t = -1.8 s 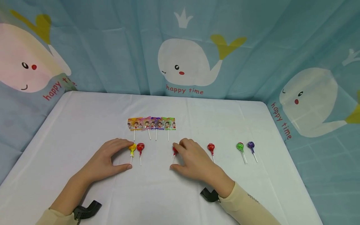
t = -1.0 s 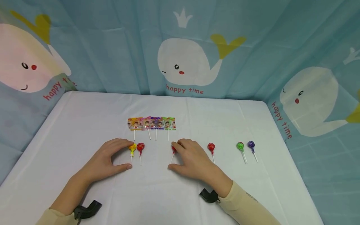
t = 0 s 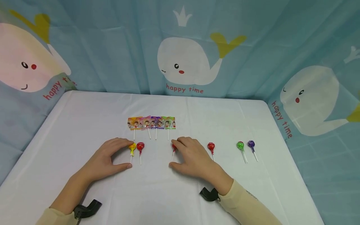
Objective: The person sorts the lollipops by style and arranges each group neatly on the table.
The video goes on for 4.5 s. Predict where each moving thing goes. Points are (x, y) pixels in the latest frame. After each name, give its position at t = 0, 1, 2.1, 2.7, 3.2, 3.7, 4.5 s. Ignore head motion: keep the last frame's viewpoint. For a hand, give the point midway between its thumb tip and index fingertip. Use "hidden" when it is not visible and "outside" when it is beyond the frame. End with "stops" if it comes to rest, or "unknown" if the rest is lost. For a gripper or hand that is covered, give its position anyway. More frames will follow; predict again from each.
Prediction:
red round lollipop: (174, 150) (169, 145) (155, 146) (149, 148) stops
right hand: (167, 154) (163, 149) (149, 150) (143, 152) stops

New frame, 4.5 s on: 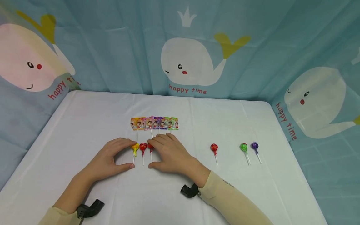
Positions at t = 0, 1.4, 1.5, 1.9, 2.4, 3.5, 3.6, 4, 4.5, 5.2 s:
right hand: (144, 155) (143, 154) (142, 154) (143, 152) (152, 150) (175, 152) (177, 152) (183, 152) (191, 153) (202, 154)

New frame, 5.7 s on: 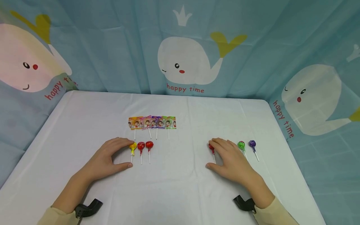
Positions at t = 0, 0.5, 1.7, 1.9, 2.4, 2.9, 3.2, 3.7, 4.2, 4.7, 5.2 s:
red round lollipop: (212, 149) (213, 149) (212, 148) (212, 148) (209, 144) (205, 141) (202, 141) (197, 139) (191, 138) (181, 138) (171, 139)
right hand: (205, 155) (208, 155) (208, 154) (208, 154) (204, 151) (199, 148) (196, 147) (192, 145) (185, 144) (175, 144) (166, 145)

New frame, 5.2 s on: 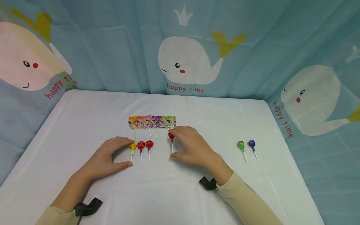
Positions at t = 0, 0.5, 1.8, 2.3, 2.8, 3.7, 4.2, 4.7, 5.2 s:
red round lollipop: (172, 138) (165, 140) (157, 145) stops
right hand: (166, 144) (159, 146) (151, 151) (150, 151) (150, 152) (149, 153) (149, 153) (149, 151) (152, 149)

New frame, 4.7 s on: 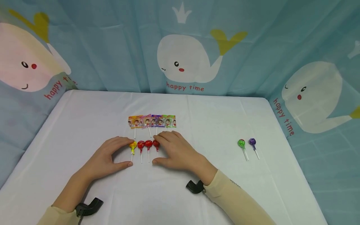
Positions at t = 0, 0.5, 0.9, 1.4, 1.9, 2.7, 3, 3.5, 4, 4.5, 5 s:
right hand: (149, 151) (152, 149) (159, 147) (166, 147) (174, 147) (186, 146) (190, 146) (198, 146) (204, 145) (211, 145) (219, 144)

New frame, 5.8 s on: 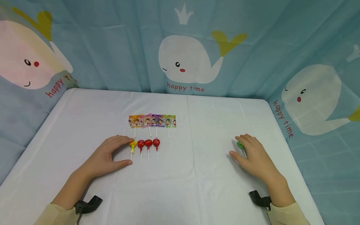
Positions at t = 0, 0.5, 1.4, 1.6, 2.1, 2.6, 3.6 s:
green round lollipop: (241, 147) (242, 147) (241, 148) (240, 148) (239, 147) (238, 146) (230, 143)
right hand: (230, 146) (235, 149) (237, 153) (236, 153) (235, 152) (232, 151) (224, 149)

